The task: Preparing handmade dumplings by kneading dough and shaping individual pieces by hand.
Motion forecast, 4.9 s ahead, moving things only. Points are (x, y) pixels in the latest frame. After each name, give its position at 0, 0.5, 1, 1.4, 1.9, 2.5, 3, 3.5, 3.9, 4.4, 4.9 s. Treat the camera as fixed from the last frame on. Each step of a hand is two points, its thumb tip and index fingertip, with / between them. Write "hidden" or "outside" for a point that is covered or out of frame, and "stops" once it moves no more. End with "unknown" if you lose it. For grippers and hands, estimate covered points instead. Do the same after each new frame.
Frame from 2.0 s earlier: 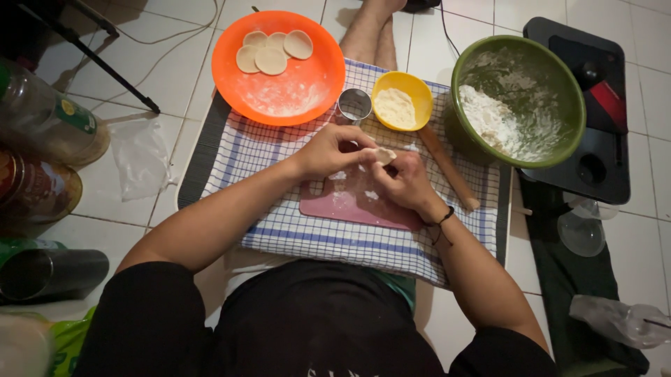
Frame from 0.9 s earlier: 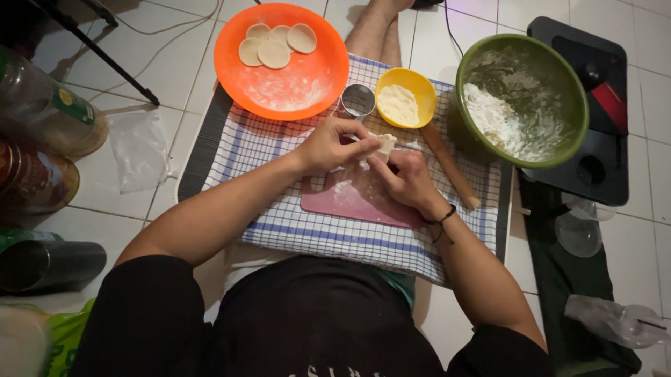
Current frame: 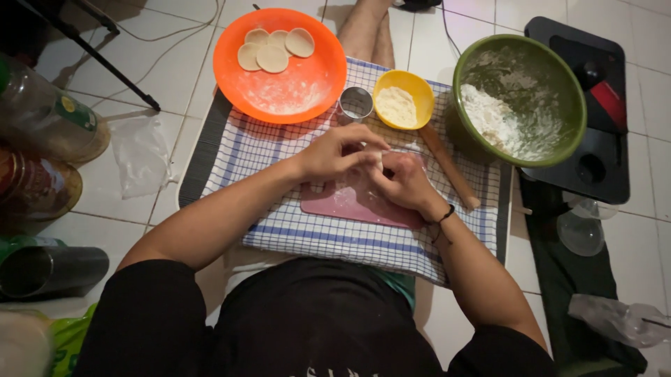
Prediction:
small flattened piece of dough: (379, 160) (373, 153) (373, 149) (377, 153) (380, 155) (378, 143) (379, 149) (371, 127) (387, 161) (380, 157) (374, 141)
left hand: (376, 161)/(389, 146) (376, 154)/(378, 149) (373, 139)/(375, 136) (375, 144)/(377, 142) (377, 155)/(373, 149) (381, 147)/(381, 139) (385, 144)/(387, 138) (372, 132)/(377, 112) (377, 169)/(385, 146) (380, 160)/(380, 154) (372, 141)/(378, 132)
right hand: (368, 169)/(387, 182) (369, 165)/(383, 178) (361, 164)/(378, 170) (363, 163)/(379, 174) (369, 166)/(388, 181) (374, 157)/(379, 149) (374, 160)/(375, 154) (381, 168)/(382, 155) (384, 171)/(388, 160) (383, 171)/(382, 162) (375, 178)/(377, 163)

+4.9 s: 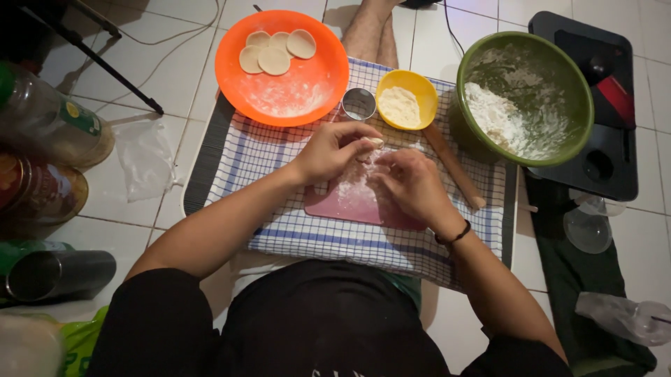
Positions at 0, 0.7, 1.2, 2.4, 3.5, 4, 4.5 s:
small flattened piece of dough: (374, 142) (380, 151) (379, 157) (386, 171) stops
left hand: (372, 143)/(378, 134) (377, 151)/(377, 140) (379, 150)/(384, 144) (391, 148)/(374, 156) (478, 133)/(515, 84) (506, 105)/(491, 88) (528, 100)/(490, 99)
right hand: (376, 180)/(378, 165) (371, 162)/(376, 153) (382, 144)/(371, 152) (403, 172)/(397, 159) (522, 149)/(531, 135) (510, 148)/(525, 144) (506, 147)/(525, 146)

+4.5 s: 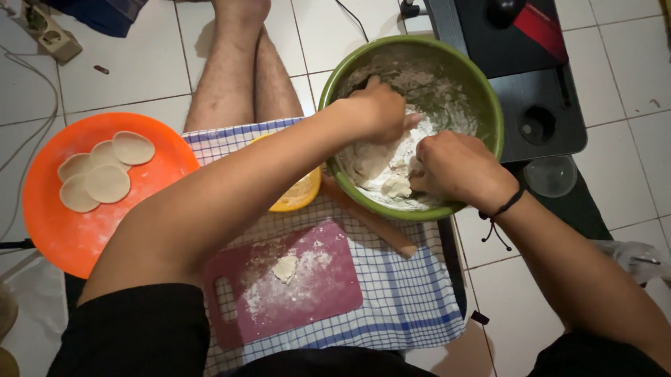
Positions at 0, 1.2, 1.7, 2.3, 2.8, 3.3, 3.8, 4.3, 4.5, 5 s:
small flattened piece of dough: (285, 269) (285, 269) (285, 269) (285, 269) (285, 269) (285, 269) (285, 269) (285, 269) (281, 268) (271, 265)
small floury scrap of dough: hidden hidden hidden hidden (403, 125) (414, 109) (401, 137) hidden hidden hidden
left hand: (422, 119)/(387, 117) (371, 151)/(369, 135) (366, 108)/(366, 105) (356, 112)/(361, 113) (366, 116)/(361, 116) (370, 109)/(370, 116) (303, 174)/(319, 165) (225, 317)/(237, 304) (223, 303)/(232, 290) (250, 290)/(249, 269)
right hand: (411, 184)/(434, 171) (431, 176)/(432, 168) (392, 117)/(392, 129) (394, 135)/(390, 127) (405, 130)/(398, 118) (420, 110)/(407, 98) (397, 149)/(393, 128) (296, 302)/(283, 284) (276, 323)/(254, 307) (279, 311)/(254, 281)

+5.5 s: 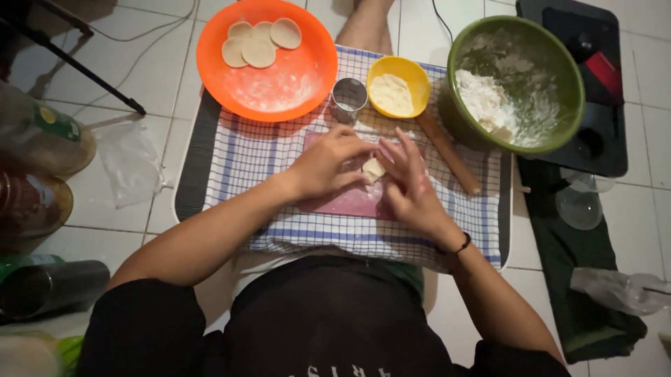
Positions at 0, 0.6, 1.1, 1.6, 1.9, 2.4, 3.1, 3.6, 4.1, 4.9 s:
small flattened piece of dough: (373, 169) (373, 168) (377, 172) (376, 152) (369, 158) (365, 152) (369, 155) (366, 154) (371, 156) (379, 153)
left hand: (366, 184)/(372, 152) (368, 179)/(385, 150) (374, 184)/(383, 163) (371, 168)/(378, 147) (370, 173)/(378, 145) (365, 162)/(371, 141) (365, 160)/(371, 152) (366, 159)/(365, 155) (367, 162)/(368, 158) (347, 124)/(358, 119)
right hand: (390, 189)/(398, 129) (411, 166)/(427, 121) (371, 183)/(397, 126) (373, 161)/(375, 126) (363, 162)/(364, 133) (376, 153)/(372, 121) (380, 141)/(359, 139) (373, 148)/(357, 142) (383, 145)/(366, 139) (386, 140)/(367, 137)

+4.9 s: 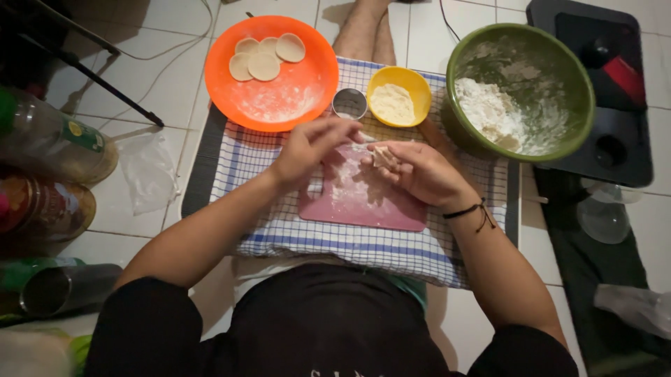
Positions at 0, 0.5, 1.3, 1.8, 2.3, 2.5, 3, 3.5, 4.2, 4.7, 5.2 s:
small flattened piece of dough: (383, 158) (386, 159) (385, 160) (384, 162) (386, 163) (386, 166) (384, 164) (384, 163) (385, 162) (395, 151) (380, 162)
left hand: (347, 129)/(359, 124) (363, 117)/(369, 120) (348, 119)/(344, 97) (383, 73)/outside (383, 69)/outside (390, 83)/(415, 34) (391, 128)/(391, 119) (389, 128)/(389, 108) (401, 120)/(395, 106) (405, 109)/(402, 106) (363, 187)/(374, 156)
right hand: (387, 144)/(370, 143) (380, 166)/(374, 148) (380, 169)/(372, 155) (379, 171)/(372, 155) (382, 172)/(374, 156) (380, 174)/(374, 160) (377, 173)/(373, 159) (375, 172)/(373, 158) (377, 171)/(371, 157) (391, 155)/(386, 135) (370, 170)/(372, 154)

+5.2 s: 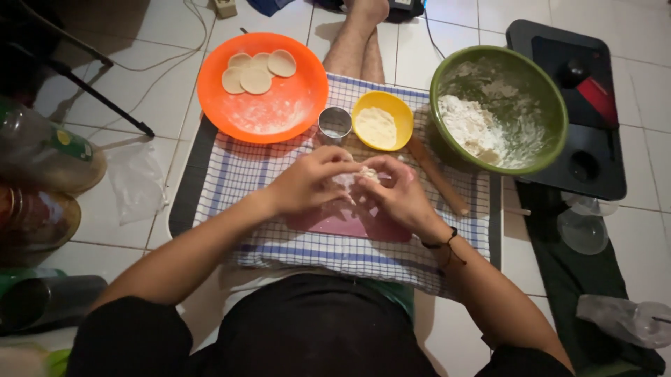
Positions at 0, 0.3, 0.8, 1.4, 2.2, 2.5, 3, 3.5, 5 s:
small flattened piece of dough: (367, 175) (359, 181) (350, 185) (347, 181) (347, 182) (348, 173) (347, 168) (359, 175) (356, 168)
left hand: (350, 199)/(361, 169) (344, 189)/(357, 181) (347, 191)/(354, 165) (348, 190)/(353, 176) (348, 193)/(356, 181) (348, 185)/(351, 164) (343, 175)/(344, 157) (346, 165)/(351, 168) (351, 169)/(354, 156)
right hand: (357, 183)/(360, 167) (346, 193)/(352, 173) (374, 161)/(373, 161) (377, 140)/(380, 133) (375, 125)/(373, 119) (377, 123)/(376, 125) (383, 131)/(373, 128) (347, 183)/(351, 161) (374, 162)/(357, 164)

